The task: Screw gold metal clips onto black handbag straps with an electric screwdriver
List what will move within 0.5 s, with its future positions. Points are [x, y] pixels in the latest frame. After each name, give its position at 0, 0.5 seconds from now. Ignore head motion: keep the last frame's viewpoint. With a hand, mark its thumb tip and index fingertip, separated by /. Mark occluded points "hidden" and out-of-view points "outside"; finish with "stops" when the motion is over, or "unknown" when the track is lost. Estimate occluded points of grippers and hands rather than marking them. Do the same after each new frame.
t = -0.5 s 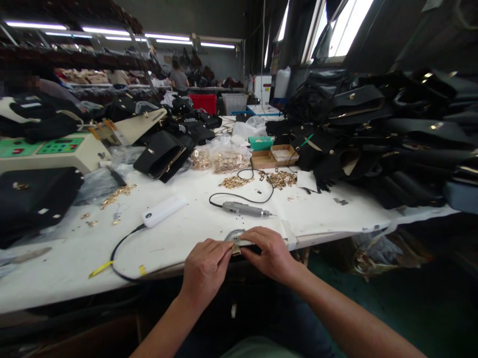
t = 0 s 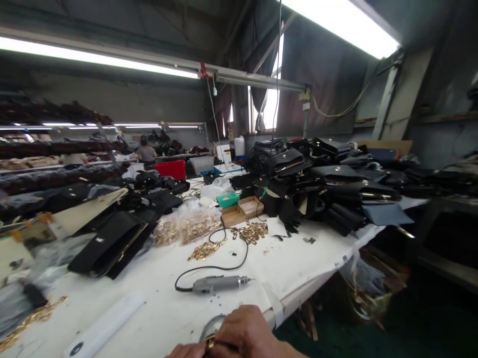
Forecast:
black handbag with gold clasp: [208, 352] outside
right hand: [210, 356]/[224, 357] [260, 348]/[248, 326]

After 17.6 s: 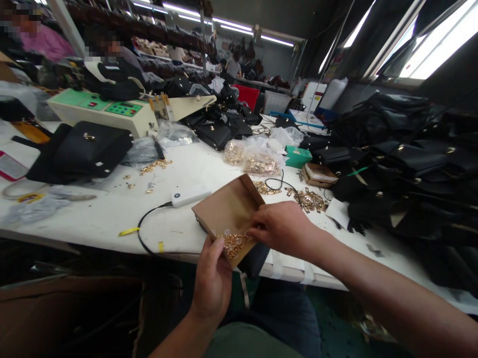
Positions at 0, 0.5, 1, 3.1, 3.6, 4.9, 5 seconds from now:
shallow cardboard box of small gold screws: [232, 219] [224, 218] [223, 220] [253, 193] stops
left hand: [221, 236]/[222, 220] [221, 237]/[220, 220] [219, 239]/[218, 222] [244, 196]/[244, 193] [249, 202]/[250, 196] [247, 205]/[249, 200] [247, 205]/[249, 200]
right hand: [252, 229]/[260, 229] [244, 228]/[249, 230] [245, 232]/[247, 233] [323, 156]/[323, 158] [256, 212]/[264, 214] [259, 217]/[261, 218] [262, 214]/[262, 215]

